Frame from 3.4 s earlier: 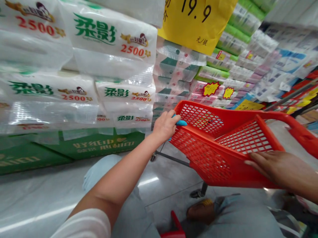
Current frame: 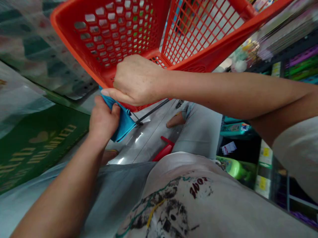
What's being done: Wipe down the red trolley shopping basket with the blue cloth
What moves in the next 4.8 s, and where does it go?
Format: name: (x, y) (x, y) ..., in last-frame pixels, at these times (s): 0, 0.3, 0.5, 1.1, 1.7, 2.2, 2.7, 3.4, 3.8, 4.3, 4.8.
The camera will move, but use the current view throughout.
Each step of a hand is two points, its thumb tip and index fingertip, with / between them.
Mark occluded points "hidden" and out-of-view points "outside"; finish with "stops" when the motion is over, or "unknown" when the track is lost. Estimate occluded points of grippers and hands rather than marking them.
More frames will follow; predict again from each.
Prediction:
red trolley shopping basket: (152, 43) (150, 43) (150, 43) (155, 31) (137, 40) (127, 50) (121, 64) (121, 73) (121, 70) (140, 75) (147, 75)
blue cloth: (120, 119) (117, 112) (118, 113) (118, 113) (120, 109) (108, 99) (102, 111) (95, 103) (98, 107) (109, 117) (120, 122)
left hand: (115, 104)/(107, 99) (112, 103)/(102, 98) (114, 104)/(102, 98) (114, 104)/(107, 100) (117, 106)/(113, 101) (107, 103)/(102, 93) (90, 104)/(88, 97) (91, 108)/(84, 98) (86, 102)/(81, 93) (102, 106)/(104, 98) (115, 109)/(117, 103)
right hand: (95, 93)/(132, 90) (100, 93)/(132, 91) (98, 92)/(132, 90) (107, 96)/(136, 92) (112, 105)/(141, 103) (117, 110)/(142, 110) (124, 129)/(145, 128) (136, 138)/(145, 141) (85, 112)/(109, 113) (109, 122)/(119, 119) (138, 136)/(144, 135)

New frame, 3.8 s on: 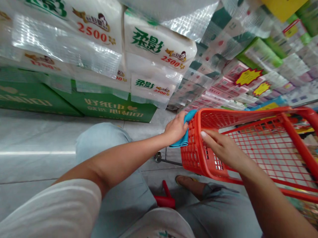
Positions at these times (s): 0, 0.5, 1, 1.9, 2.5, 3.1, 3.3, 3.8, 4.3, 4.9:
red trolley shopping basket: (243, 145) (247, 153) (248, 155) (232, 149) (231, 147) (230, 134) (228, 129) (231, 132) (236, 133) (232, 134)
blue cloth: (185, 130) (181, 137) (183, 146) (182, 149) (194, 140) (208, 138) (185, 139) (190, 143) (198, 166) (192, 139)
left hand: (186, 124)/(186, 119) (187, 131)/(191, 128) (191, 139)/(194, 137) (188, 144)/(190, 141) (195, 141)/(197, 137) (199, 142)/(202, 136) (189, 136)/(188, 132) (190, 146)/(190, 141) (191, 169)/(193, 162) (191, 138)/(192, 134)
right hand: (199, 136)/(199, 143) (196, 147)/(197, 149) (202, 171)/(201, 174) (195, 183)/(186, 168) (192, 159)/(188, 156) (199, 165)/(198, 163) (201, 163)/(197, 151) (204, 166)/(202, 149) (208, 168)/(204, 154) (206, 168)/(206, 149)

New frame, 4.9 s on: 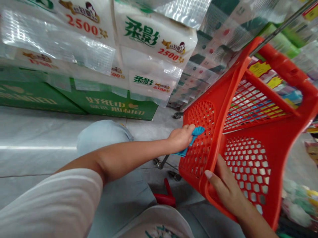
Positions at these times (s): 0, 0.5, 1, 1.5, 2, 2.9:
red trolley shopping basket: (236, 134) (237, 134) (237, 133) (236, 134) (234, 135) (228, 140)
blue cloth: (192, 138) (205, 125) (195, 127) (185, 135) (187, 130) (201, 126)
left hand: (192, 136)/(193, 132) (198, 132)/(202, 125) (191, 128)/(194, 124) (188, 130)/(189, 127) (187, 127)/(188, 123) (195, 132)/(198, 124)
right hand: (206, 169)/(206, 149) (206, 173)/(204, 151) (204, 173)/(202, 151) (205, 184)/(209, 157) (205, 205)/(210, 173) (206, 197)/(206, 166)

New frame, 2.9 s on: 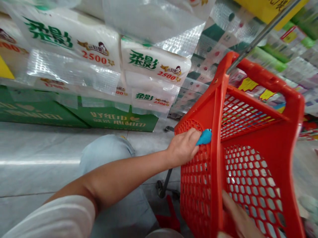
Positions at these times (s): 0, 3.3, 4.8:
blue cloth: (203, 138) (188, 146) (179, 137)
left hand: (197, 145)/(199, 136) (185, 146)/(187, 139) (179, 130)/(178, 126)
right hand: (213, 218)/(211, 181) (218, 198)/(215, 177) (225, 186)/(218, 164)

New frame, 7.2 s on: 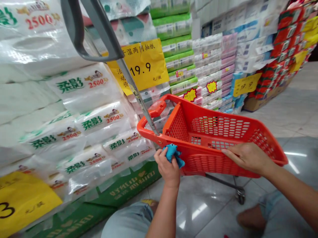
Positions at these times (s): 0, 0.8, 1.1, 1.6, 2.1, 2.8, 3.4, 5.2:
red trolley shopping basket: (211, 140) (216, 140) (219, 140) (215, 138) (205, 134) (200, 140) (196, 134) (191, 138)
blue cloth: (173, 155) (157, 143) (144, 137) (149, 142) (176, 148) (166, 131) (149, 125) (160, 132)
left hand: (171, 157)/(168, 149) (153, 144)/(150, 135) (144, 137)/(140, 130) (148, 140)/(145, 135) (162, 144)/(169, 133) (158, 134)/(168, 129) (148, 133)/(157, 126) (159, 135)/(164, 129)

